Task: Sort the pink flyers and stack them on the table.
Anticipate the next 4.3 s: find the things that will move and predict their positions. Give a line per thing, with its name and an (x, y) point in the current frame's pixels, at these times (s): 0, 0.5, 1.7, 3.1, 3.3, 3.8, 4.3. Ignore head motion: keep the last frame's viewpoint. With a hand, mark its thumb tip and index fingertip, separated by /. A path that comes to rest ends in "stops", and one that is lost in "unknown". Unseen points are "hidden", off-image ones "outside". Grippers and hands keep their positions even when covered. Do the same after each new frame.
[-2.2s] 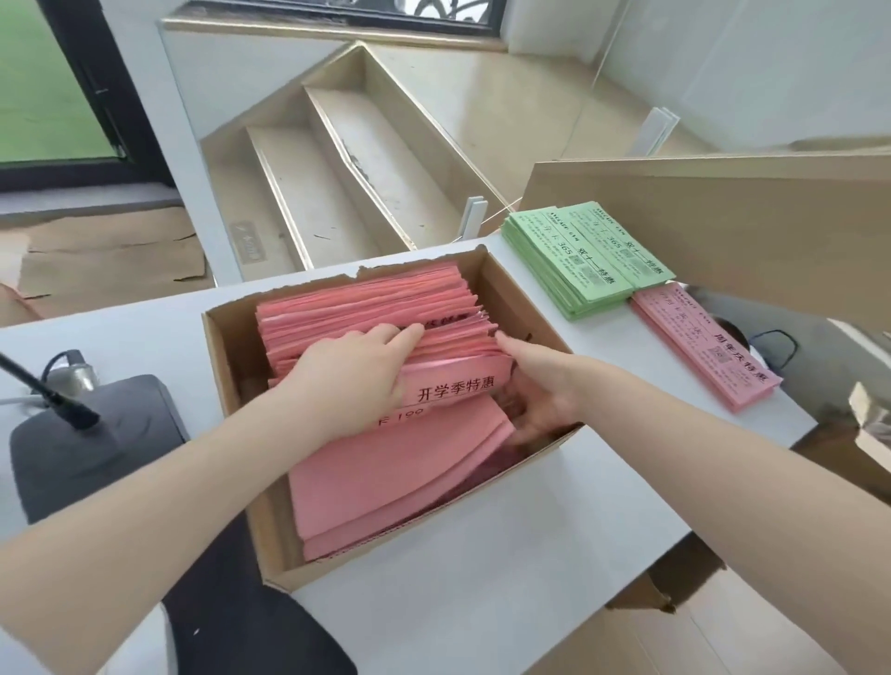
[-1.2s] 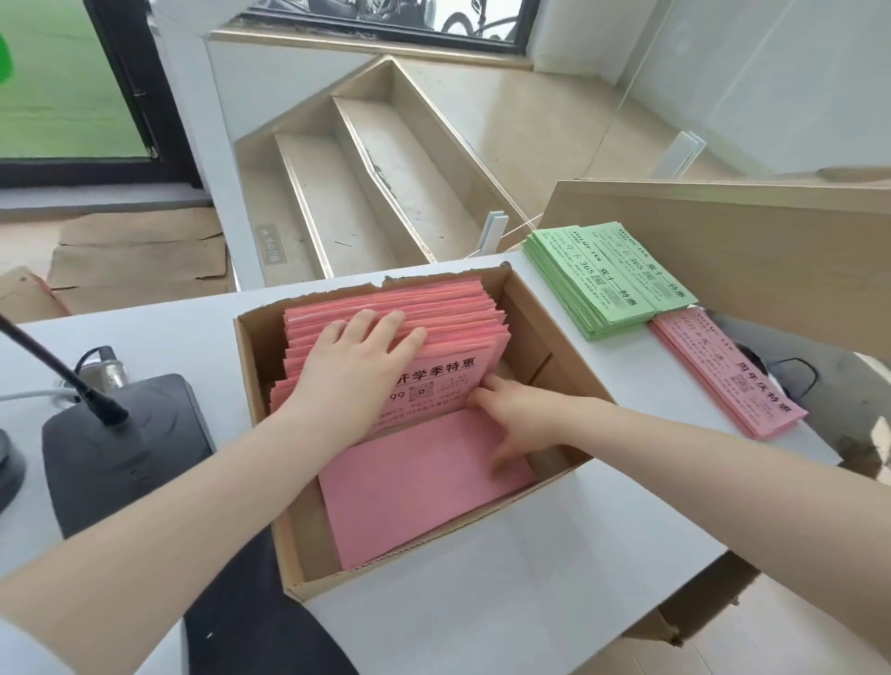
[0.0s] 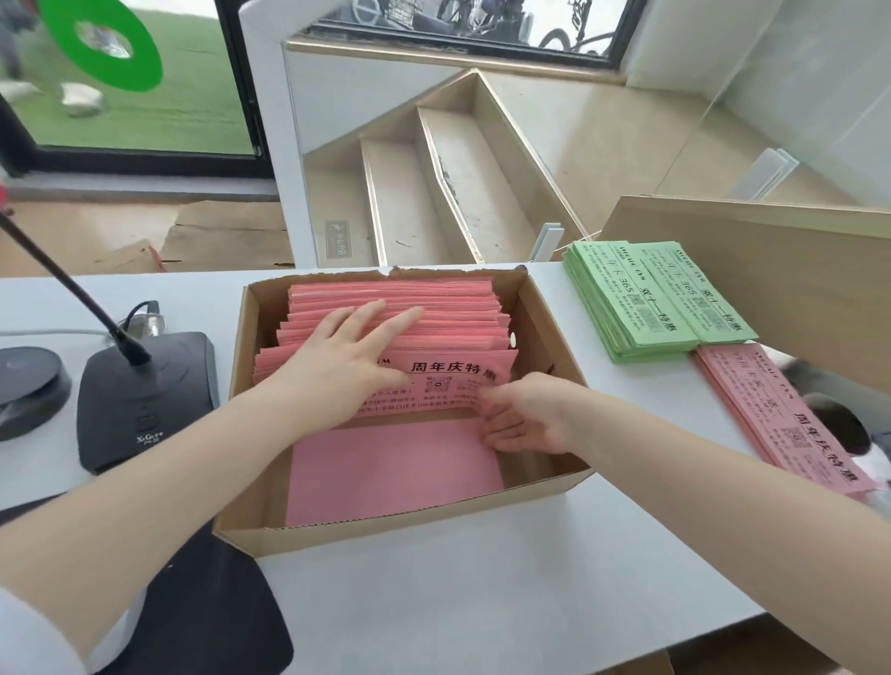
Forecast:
left hand: (355, 372)/(417, 376) (372, 359)/(444, 338) (426, 403)/(422, 362) (399, 386)/(380, 287) (397, 383)/(380, 271) (399, 398)/(381, 287) (381, 363)/(383, 289)
right hand: (481, 397)/(483, 416) (461, 439)/(460, 421) (490, 413)/(478, 406) (425, 393)/(426, 297) (422, 386)/(419, 286) (426, 400)/(412, 278) (433, 361)/(406, 284)

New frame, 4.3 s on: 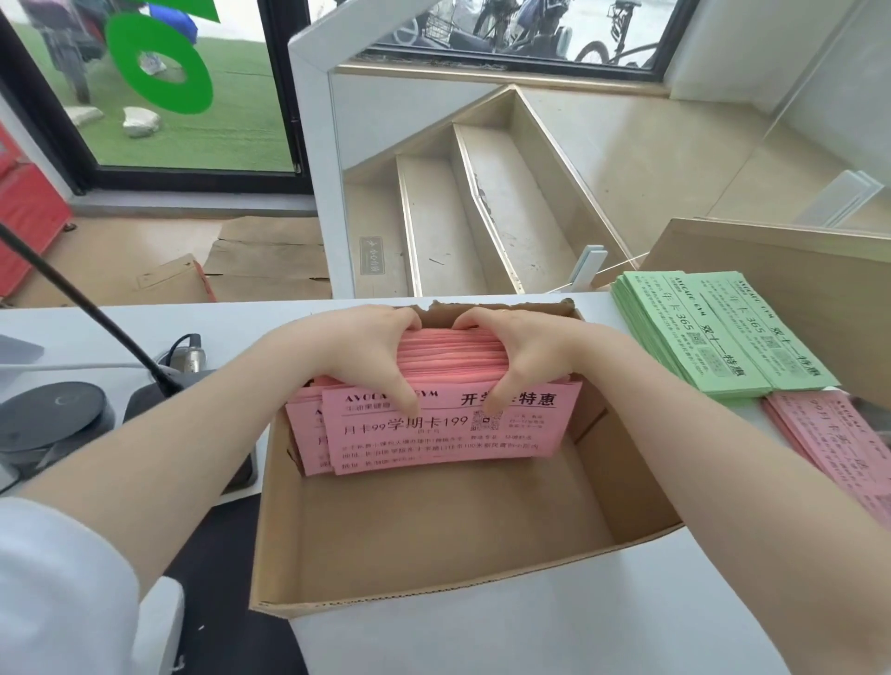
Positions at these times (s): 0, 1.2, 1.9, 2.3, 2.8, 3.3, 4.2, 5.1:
bundle of pink 199 flyers: hidden hidden (448, 477) (460, 465) (832, 567) (796, 651) (762, 612) outside
left hand: (424, 417)/(425, 331) (437, 442)/(430, 311) (432, 448)/(418, 415) (417, 441)/(409, 418) (735, 619)/(741, 604) (715, 672)/(694, 640) (663, 616)/(656, 570) (836, 443)/(833, 418)
right hand: (479, 415)/(449, 326) (479, 436)/(470, 317) (477, 449)/(483, 417) (521, 426)/(533, 413) (887, 532)/outside (887, 657)/(886, 632) (861, 635)/(873, 605) outside

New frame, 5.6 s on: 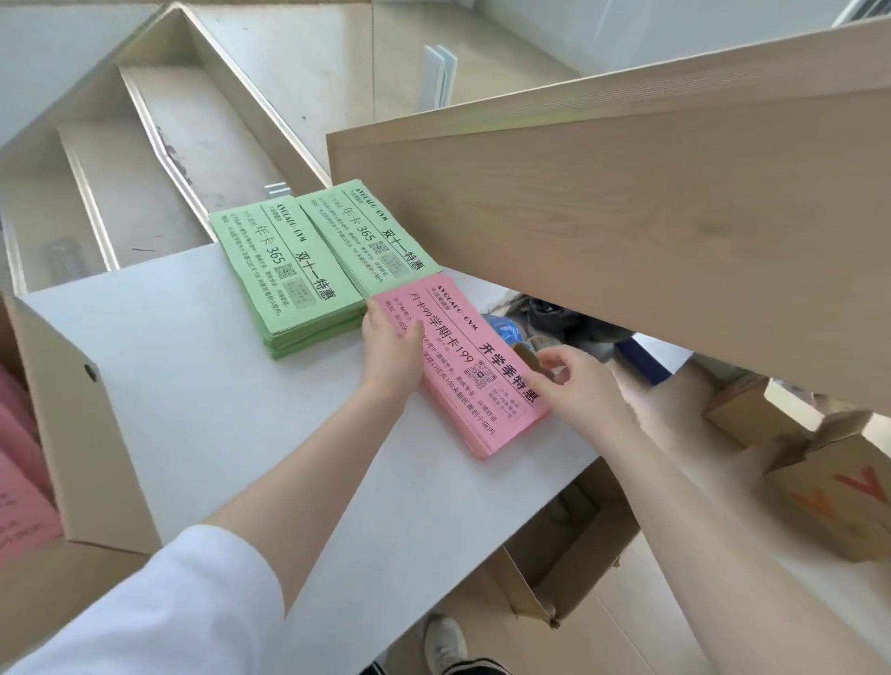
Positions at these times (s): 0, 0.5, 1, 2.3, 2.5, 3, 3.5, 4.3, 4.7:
bundle of pink anniversary flyers: hidden hidden hidden outside outside outside outside (301, 507) (350, 492)
left hand: (419, 319)/(394, 299) (440, 348)/(409, 333) (390, 408)/(404, 383) outside outside outside unknown
right hand: (524, 370)/(529, 353) (503, 346)/(478, 331) (452, 357)/(430, 361) outside outside outside (31, 461)/(42, 426) (365, 517)/(380, 491) (418, 512)/(405, 471)

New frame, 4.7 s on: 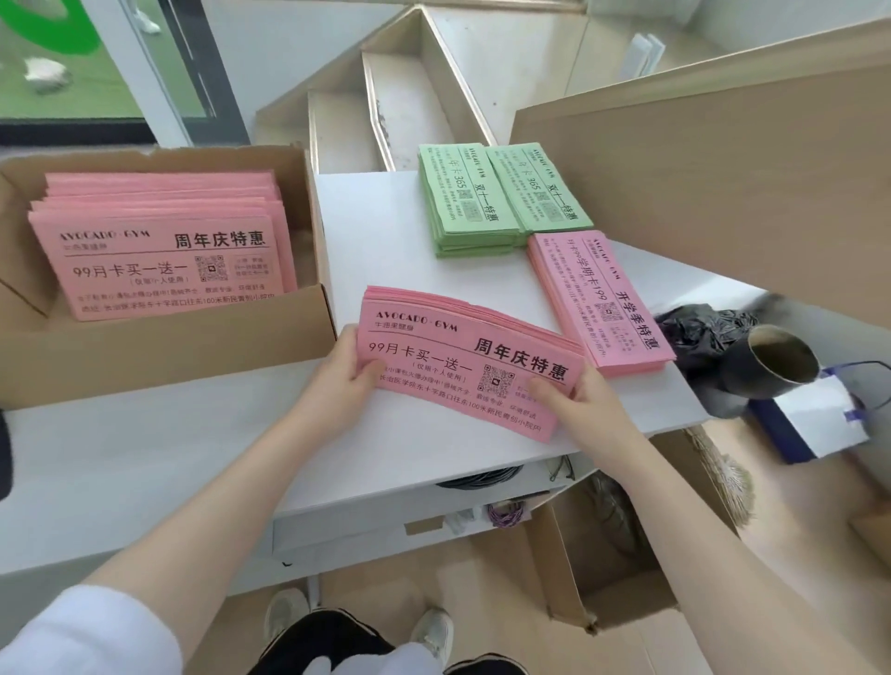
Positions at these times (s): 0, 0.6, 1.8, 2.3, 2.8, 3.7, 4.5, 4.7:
bundle of pink anniversary flyers: (469, 362) (511, 340) (512, 319) (502, 281) stops
bundle of pink anniversary flyers: hidden hidden hidden hidden hidden (146, 287) (314, 304) (343, 350)
left hand: (378, 359)/(384, 332) (462, 273)/(449, 261) (474, 299)/(492, 280) (327, 294)/(356, 280) (26, 203)/(43, 185) (78, 261)/(80, 245) (230, 311)/(210, 280) (277, 358)/(273, 334)
right hand: (524, 381)/(521, 351) (539, 378)/(537, 361) (554, 374)/(541, 392) (374, 280)/(374, 320) (142, 201)/(133, 219) (167, 267)/(167, 256) (356, 298)/(356, 282) (394, 334)/(387, 314)

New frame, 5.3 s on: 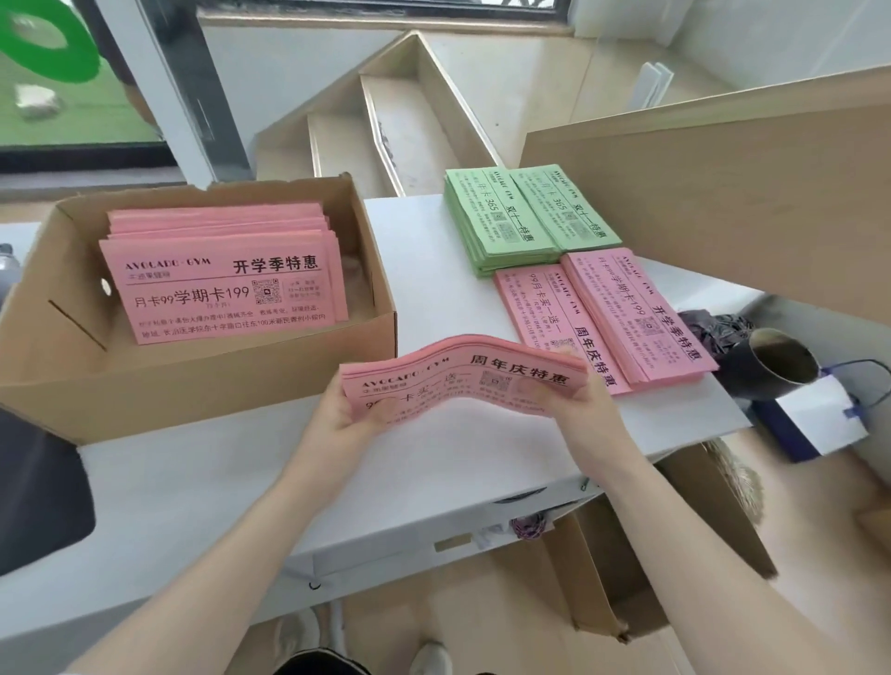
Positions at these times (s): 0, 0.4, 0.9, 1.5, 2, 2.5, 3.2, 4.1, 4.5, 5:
bundle of pink anniversary flyers: (464, 373) (521, 384) (559, 341) (552, 330) (557, 327) stops
bundle of pink 199 flyers: hidden hidden hidden hidden hidden hidden (197, 290) (187, 263) (296, 243) (434, 421)
left hand: (391, 401)/(390, 371) (441, 364)/(445, 339) (511, 321)/(519, 310) (541, 333)/(516, 312) (547, 323)/(522, 306) (356, 341)/(385, 319) (120, 242)/(137, 229) (126, 249)/(109, 238) (239, 252)/(226, 210) (366, 427)/(371, 412)
right hand: (518, 383)/(522, 366) (581, 397)/(576, 365) (605, 379)/(600, 356) (611, 388)/(592, 398) (614, 382)/(592, 412) (404, 332)/(395, 338) (215, 240)/(214, 233) (241, 242)/(243, 234) (391, 238)/(375, 217) (528, 395)/(531, 384)

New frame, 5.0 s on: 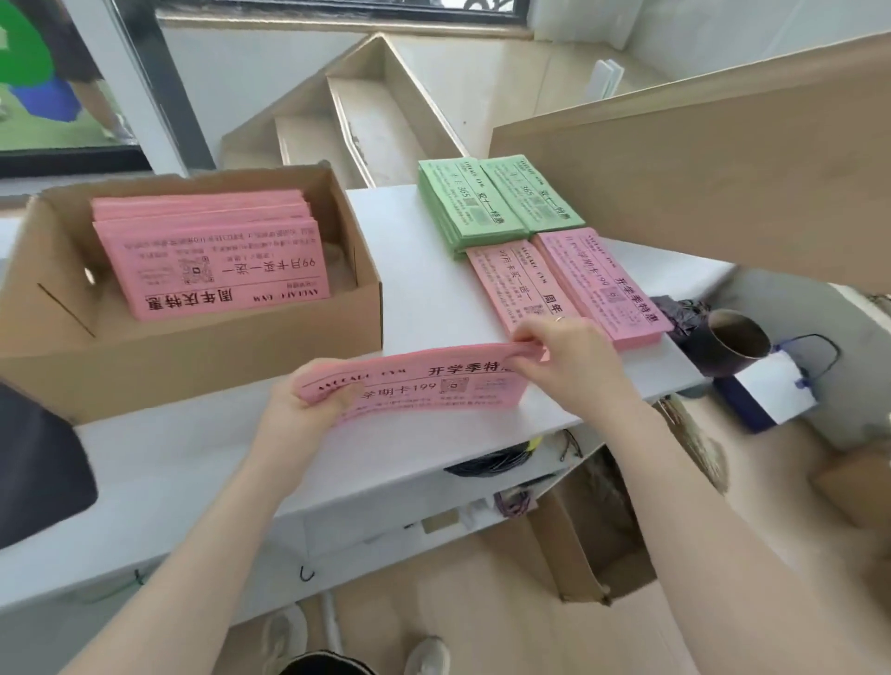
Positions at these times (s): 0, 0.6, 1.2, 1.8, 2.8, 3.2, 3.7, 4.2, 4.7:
bundle of pink 199 flyers: (420, 383) (475, 372) (542, 303) (531, 305) (532, 297) stops
bundle of mixed pink flyers: hidden hidden hidden hidden hidden hidden hidden (193, 273) (214, 346)
left hand: (358, 390)/(363, 373) (421, 397)/(417, 369) (475, 280)/(473, 272) (494, 272)/(470, 256) (489, 288)/(490, 281) (379, 308)/(395, 280) (124, 212)/(144, 203) (149, 227)/(159, 207) (160, 291)/(173, 260)
right hand: (505, 353)/(507, 344) (528, 393)/(522, 365) (580, 341)/(579, 320) (573, 353)/(558, 369) (581, 370)/(585, 343) (473, 346)/(448, 329) (219, 229)/(219, 207) (230, 235)/(230, 217) (240, 343)/(253, 279)

